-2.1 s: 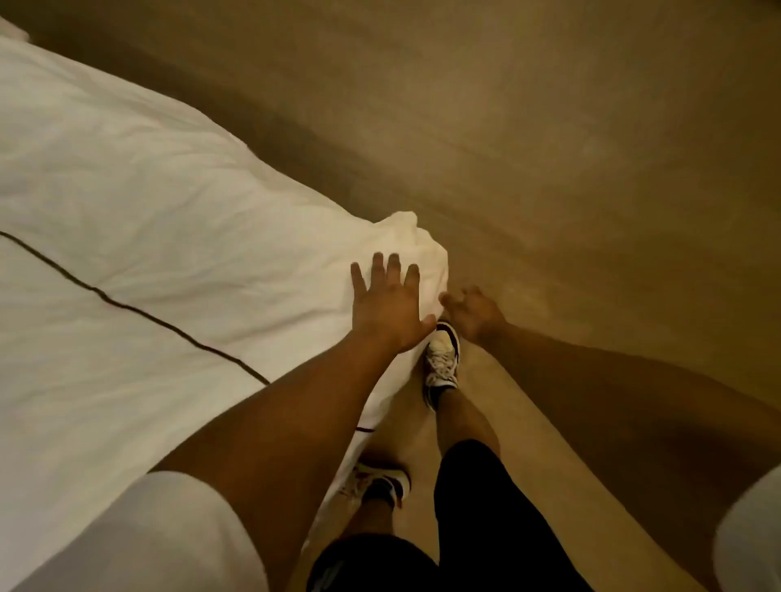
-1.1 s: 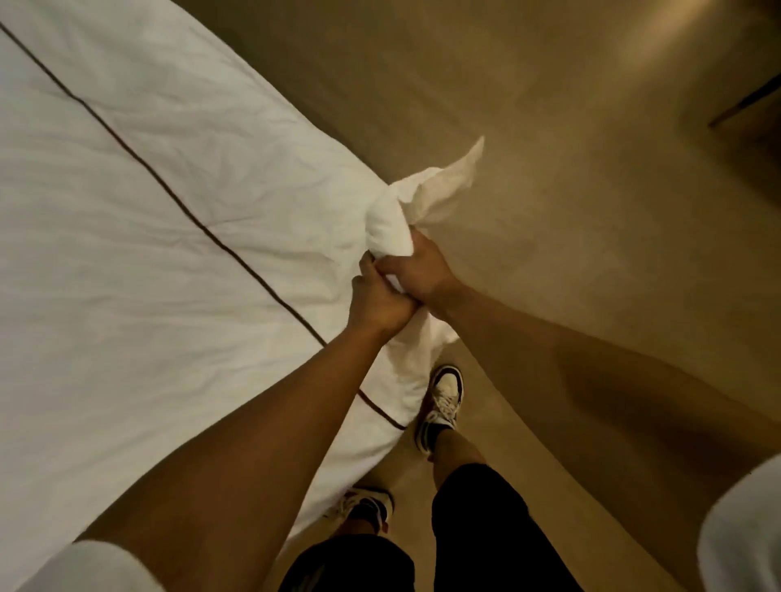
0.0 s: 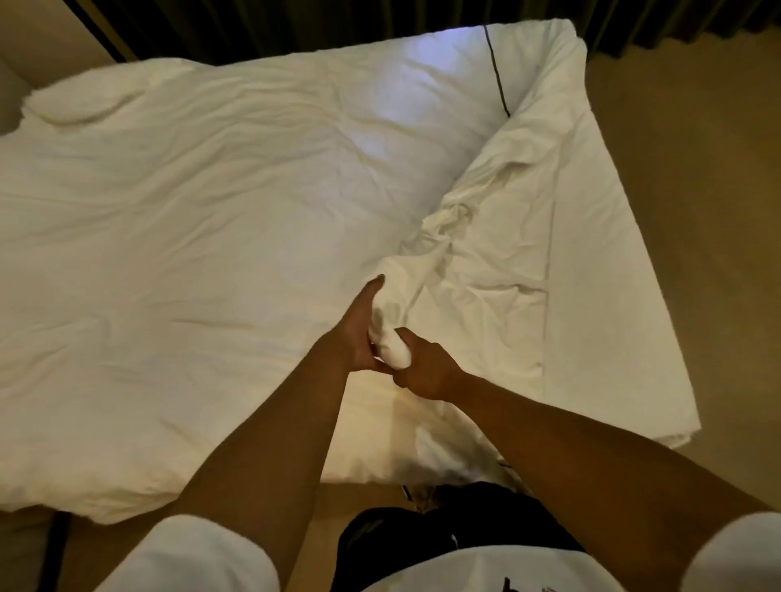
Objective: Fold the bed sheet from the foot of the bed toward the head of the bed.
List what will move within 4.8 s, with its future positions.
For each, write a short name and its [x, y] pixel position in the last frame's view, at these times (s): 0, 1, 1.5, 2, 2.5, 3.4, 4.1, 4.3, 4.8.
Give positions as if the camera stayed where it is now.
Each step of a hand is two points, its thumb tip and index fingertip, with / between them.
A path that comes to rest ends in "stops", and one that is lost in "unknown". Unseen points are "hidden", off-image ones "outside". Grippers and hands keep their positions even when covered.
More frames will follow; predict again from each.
white bed sheet with dark stripe: [281, 244] [107, 274] [168, 319] [228, 313] [230, 321] [194, 349] [285, 357] stops
left hand: [404, 296]/[401, 326] [195, 392]/[209, 394] [171, 503]/[167, 507] [267, 414]/[234, 381] [229, 377]/[226, 376] [192, 458]/[163, 464] [255, 450]/[242, 433] [249, 462]/[243, 442] [195, 493]/[170, 488]
right hand: [395, 378]/[388, 343] [181, 446]/[184, 415] [243, 520]/[258, 504] [279, 411]/[298, 408] [265, 288]/[308, 307] [287, 408]/[297, 401] [411, 447]/[430, 473] [441, 467]/[453, 489] [444, 470]/[473, 483]

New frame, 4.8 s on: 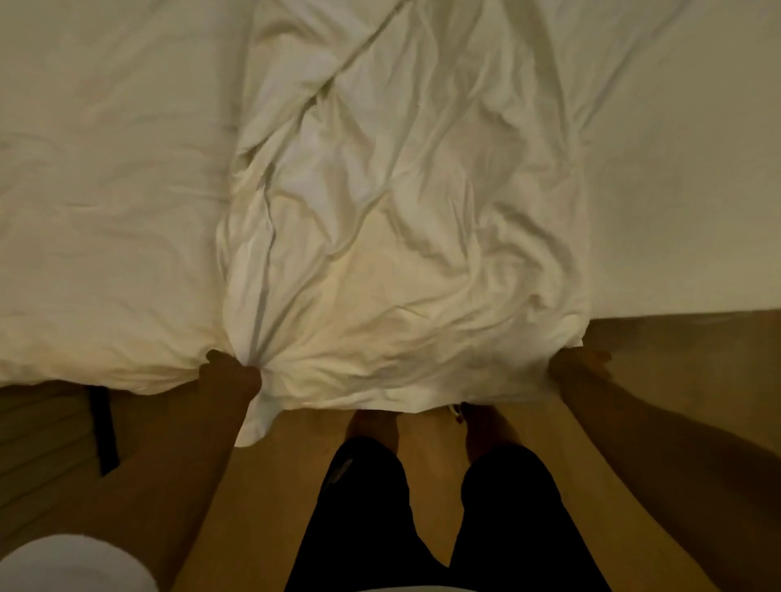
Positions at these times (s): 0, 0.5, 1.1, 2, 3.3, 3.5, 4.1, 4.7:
white bed sheet with dark stripe: [354, 195] [323, 149] outside outside outside outside outside outside
left hand: [253, 369]/[219, 364] [362, 249]/[346, 215] [355, 38]/outside outside outside outside outside outside
right hand: [557, 340]/[588, 353] [386, 230]/[395, 195] [365, 11]/outside outside outside outside outside outside

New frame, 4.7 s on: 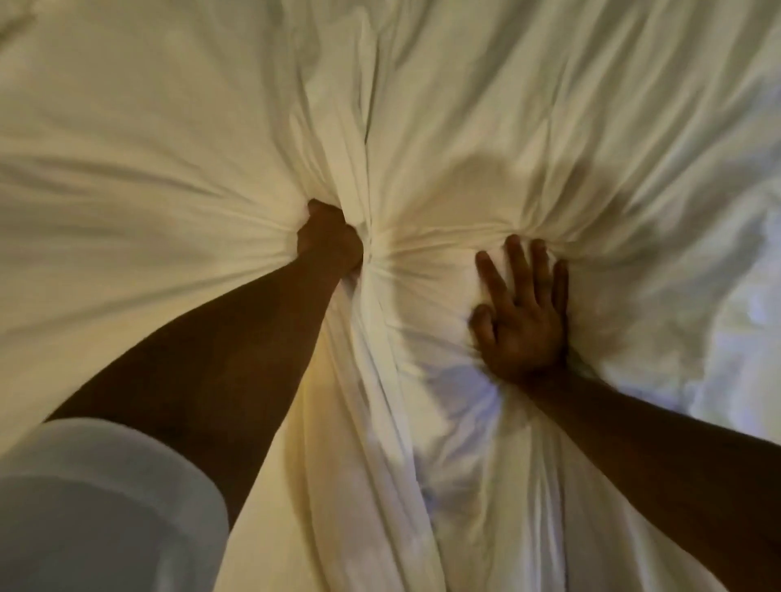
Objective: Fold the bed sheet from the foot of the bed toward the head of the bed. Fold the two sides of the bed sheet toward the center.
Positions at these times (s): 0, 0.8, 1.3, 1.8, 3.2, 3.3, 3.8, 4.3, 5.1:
white bed sheet with dark stripe: [390, 293] [370, 483] outside outside outside outside outside outside outside
left hand: [345, 226]/[311, 208] [306, 579]/[273, 562] outside outside outside outside outside outside outside
right hand: [487, 302]/[491, 253] [491, 360]/[502, 307] outside outside outside outside outside outside outside

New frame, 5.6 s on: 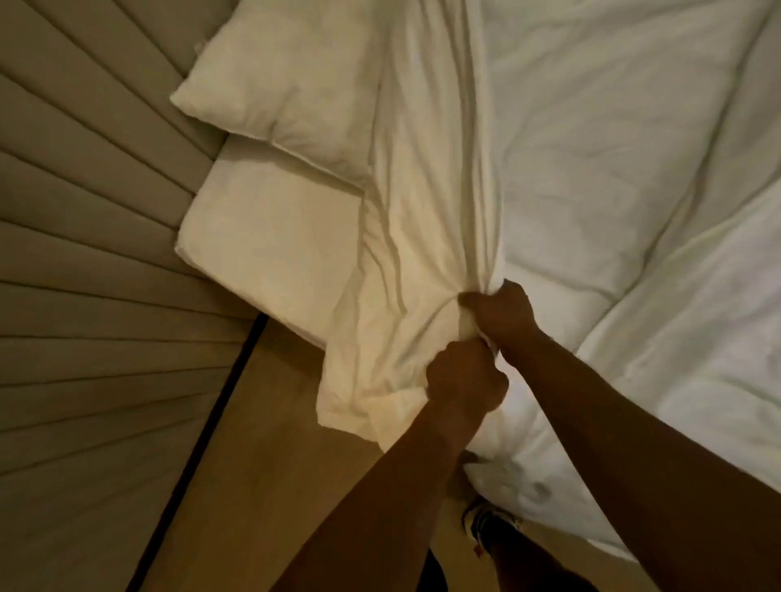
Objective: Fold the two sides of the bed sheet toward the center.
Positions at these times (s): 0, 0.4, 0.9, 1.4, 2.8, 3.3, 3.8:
white bed sheet with dark stripe: [561, 232] [765, 277] outside outside hidden hidden outside
left hand: [491, 365]/[483, 357] [698, 527]/[685, 521] [673, 513]/[644, 512] outside unknown
right hand: [460, 292]/[474, 286] [703, 420]/[689, 427] [696, 428]/[675, 424] outside unknown

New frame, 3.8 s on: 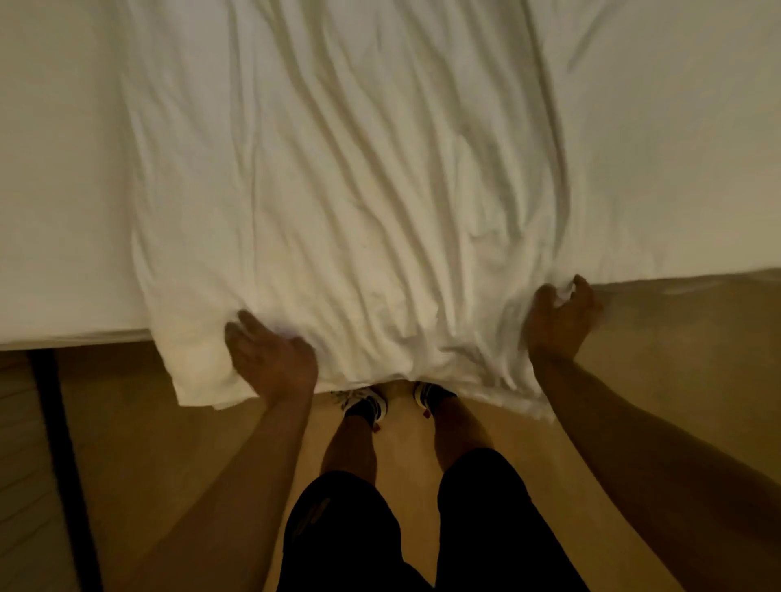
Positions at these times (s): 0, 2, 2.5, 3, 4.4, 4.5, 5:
white bed sheet with dark stripe: [354, 183] outside outside outside outside outside outside
left hand: [285, 347]/[233, 329] outside outside outside outside outside outside

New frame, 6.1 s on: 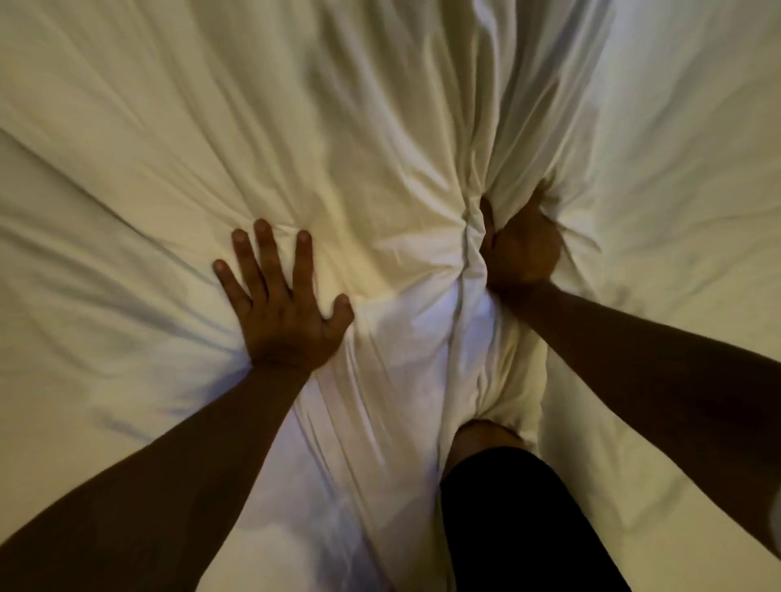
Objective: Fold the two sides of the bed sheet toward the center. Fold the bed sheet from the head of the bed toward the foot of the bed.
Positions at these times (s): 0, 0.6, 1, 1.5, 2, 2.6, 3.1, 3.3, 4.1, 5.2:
white bed sheet with dark stripe: [342, 269] [372, 248] [376, 251] [379, 279] [405, 290] [408, 443] [460, 566] outside outside outside
left hand: [339, 288]/[296, 233] [339, 289]/[298, 233] [338, 291]/[298, 235] [339, 293]/[298, 239] [340, 304]/[303, 250] [425, 536]/[385, 493] outside outside outside outside
right hand: [489, 187]/[541, 176] [501, 196]/[551, 157] [520, 188]/[549, 155] [566, 279]/[632, 251] [639, 356]/[628, 351] [594, 496]/[643, 470] [688, 559]/[680, 515] outside outside outside

